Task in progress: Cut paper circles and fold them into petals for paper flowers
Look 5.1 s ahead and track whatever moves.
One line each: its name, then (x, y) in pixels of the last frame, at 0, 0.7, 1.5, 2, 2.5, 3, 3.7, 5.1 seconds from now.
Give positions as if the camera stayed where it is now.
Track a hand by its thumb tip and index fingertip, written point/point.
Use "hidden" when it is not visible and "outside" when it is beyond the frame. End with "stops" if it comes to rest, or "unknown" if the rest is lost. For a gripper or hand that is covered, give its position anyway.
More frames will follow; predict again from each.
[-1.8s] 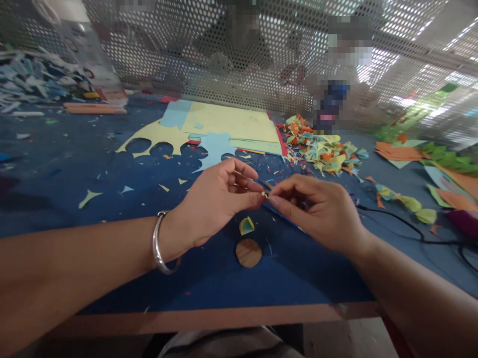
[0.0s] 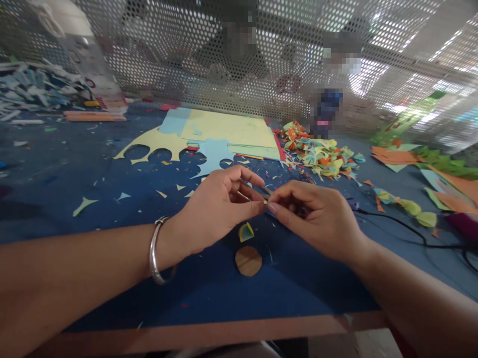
left hand: (270, 211)/(263, 189) (275, 198)/(259, 189) (274, 198)/(260, 186) (274, 205)/(263, 190) (269, 207)/(263, 191) (268, 211)/(265, 193) (266, 199)/(255, 173) (245, 223)/(253, 221)
right hand: (272, 207)/(271, 213) (273, 206)/(272, 212) (274, 204)/(270, 200) (273, 209)/(266, 210) (272, 210)/(265, 208) (274, 207)/(271, 210) (270, 204)/(269, 203) (276, 205)/(275, 212)

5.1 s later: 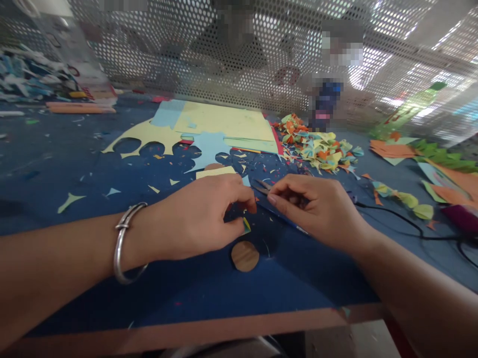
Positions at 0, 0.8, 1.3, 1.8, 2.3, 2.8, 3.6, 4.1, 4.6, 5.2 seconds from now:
yellow and blue layered paper petal: (246, 226) (259, 208) (256, 202) (255, 201) (255, 204) (250, 205) (253, 207) (259, 209) (265, 210) (268, 210)
left hand: (240, 218)/(249, 216) (252, 206)/(255, 202) (250, 205)/(258, 171) (254, 201)/(259, 155) (248, 203)/(264, 161) (248, 206)/(266, 165) (248, 212)/(267, 167) (255, 212)/(266, 165) (265, 215)/(264, 166) (266, 212)/(267, 171)
right hand: (272, 199)/(271, 206) (269, 205)/(267, 209) (265, 206)/(264, 209) (264, 209)/(263, 210) (261, 211)/(263, 213) (258, 213)/(263, 216) (265, 217)/(261, 219) (270, 212)/(264, 217) (270, 209)/(268, 217) (273, 207)/(273, 215)

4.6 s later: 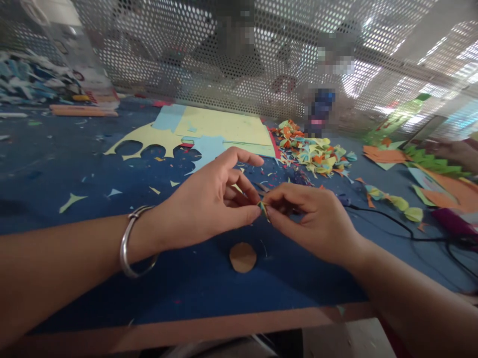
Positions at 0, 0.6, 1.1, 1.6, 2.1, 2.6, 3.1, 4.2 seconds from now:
yellow and blue layered paper petal: (263, 209) (265, 209) (260, 209) (261, 210) (258, 218) (252, 243) (250, 240) (265, 203)
left hand: (263, 214)/(261, 168) (264, 211)/(264, 173) (259, 211)/(263, 184) (263, 207)/(260, 189) (260, 208)/(259, 189) (259, 236)/(266, 209) (261, 226)/(262, 203) (250, 200)/(259, 203)
right hand: (267, 209)/(265, 217) (270, 207)/(270, 215) (268, 210)/(266, 216) (268, 211)/(267, 213) (264, 218)/(259, 220) (259, 243)/(252, 240) (261, 243)/(255, 238) (272, 204)/(268, 203)

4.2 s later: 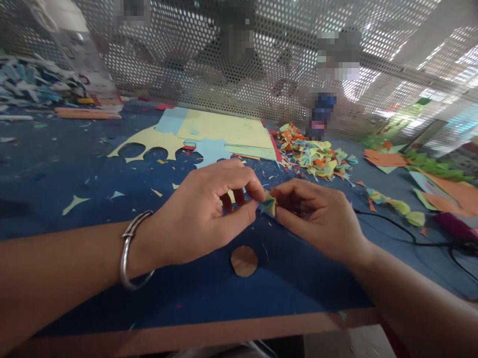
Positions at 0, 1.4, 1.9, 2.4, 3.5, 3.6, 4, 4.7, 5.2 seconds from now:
yellow and blue layered paper petal: (267, 207) (266, 204) (266, 205) (268, 207) (262, 210) (263, 209) (262, 211) (259, 216) (260, 220)
left hand: (253, 204)/(261, 207) (248, 207)/(255, 205) (263, 211)/(257, 206) (263, 211)/(258, 208) (252, 213)/(252, 216) (256, 212)/(254, 214) (254, 209)/(253, 215) (248, 216)/(250, 217) (241, 221)/(249, 220)
right hand: (274, 208)/(270, 207) (272, 207)/(270, 205) (272, 209)/(270, 207) (272, 211)/(269, 211) (266, 215)/(260, 218) (267, 213)/(261, 215) (266, 211)/(261, 216) (263, 214)/(263, 223) (264, 220)/(265, 229)

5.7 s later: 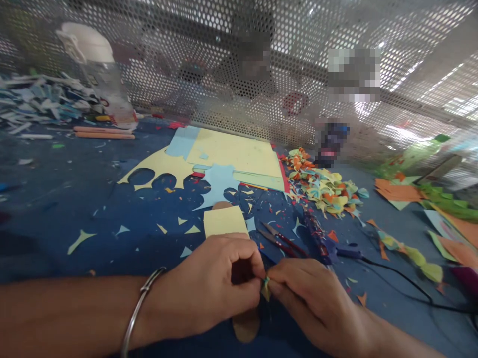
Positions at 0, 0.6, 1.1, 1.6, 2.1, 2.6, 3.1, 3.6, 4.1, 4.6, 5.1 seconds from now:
yellow and blue layered paper petal: (266, 288) (265, 300) (249, 219) (251, 223) (253, 229) (257, 233) (260, 244) (260, 247) stops
blue hot glue gun: (318, 237) (318, 237) (318, 237) (318, 237) (323, 239) (340, 259) (331, 280) (330, 286) (330, 287) (331, 289) (335, 288)
left hand: (250, 285)/(258, 288) (251, 296)/(255, 294) (246, 226)/(237, 224) (247, 227)/(238, 227) (251, 233)/(241, 232) (253, 238)/(247, 237) (246, 244)/(251, 250) (249, 246)/(251, 253) stops
right hand: (276, 283)/(274, 300) (275, 284)/(271, 300) (304, 241)/(302, 245) (343, 255)/(328, 240) (334, 250)/(326, 234) (331, 267)/(327, 263) (320, 287)/(315, 282) (320, 292)/(316, 286) (321, 293)/(319, 289) (322, 296)/(318, 290) (323, 292)/(323, 290)

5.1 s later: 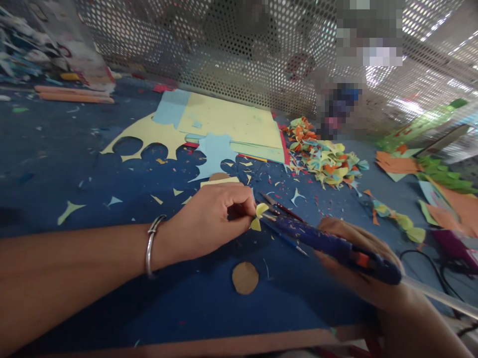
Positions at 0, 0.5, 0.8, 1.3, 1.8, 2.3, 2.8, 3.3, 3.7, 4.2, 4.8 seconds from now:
yellow and blue layered paper petal: (258, 216) (249, 182) (246, 178) (245, 175) (248, 181) (253, 196) (256, 211) (256, 216) (256, 209) (259, 209) (259, 217)
thin folded yellow paper strip: (248, 223) (248, 223) (248, 223) (248, 223) (248, 218) (267, 209) (265, 215) (264, 216) (266, 207) (269, 204) (266, 210)
blue hot glue gun: (335, 247) (339, 221) (332, 211) (315, 187) (315, 187) (315, 187) (315, 187) (315, 187) hidden hidden hidden
left hand: (246, 216)/(249, 221) (248, 190)/(240, 185) (248, 186)/(240, 182) (249, 184)/(237, 178) (247, 189)/(240, 186) (251, 200)/(244, 197) (247, 212)/(250, 211) (245, 215)/(251, 216) (253, 213)/(249, 209) (260, 215)/(253, 207) (261, 219)/(252, 216)
right hand: (318, 252)/(319, 250) (328, 229)/(326, 222) (338, 219)/(331, 210) (289, 225)/(283, 225) (255, 222)/(253, 224) (277, 212)/(268, 212) (276, 217)/(269, 218) (274, 219)/(267, 221) (279, 214)/(270, 208) (278, 212)/(269, 207) (276, 215)/(268, 213)

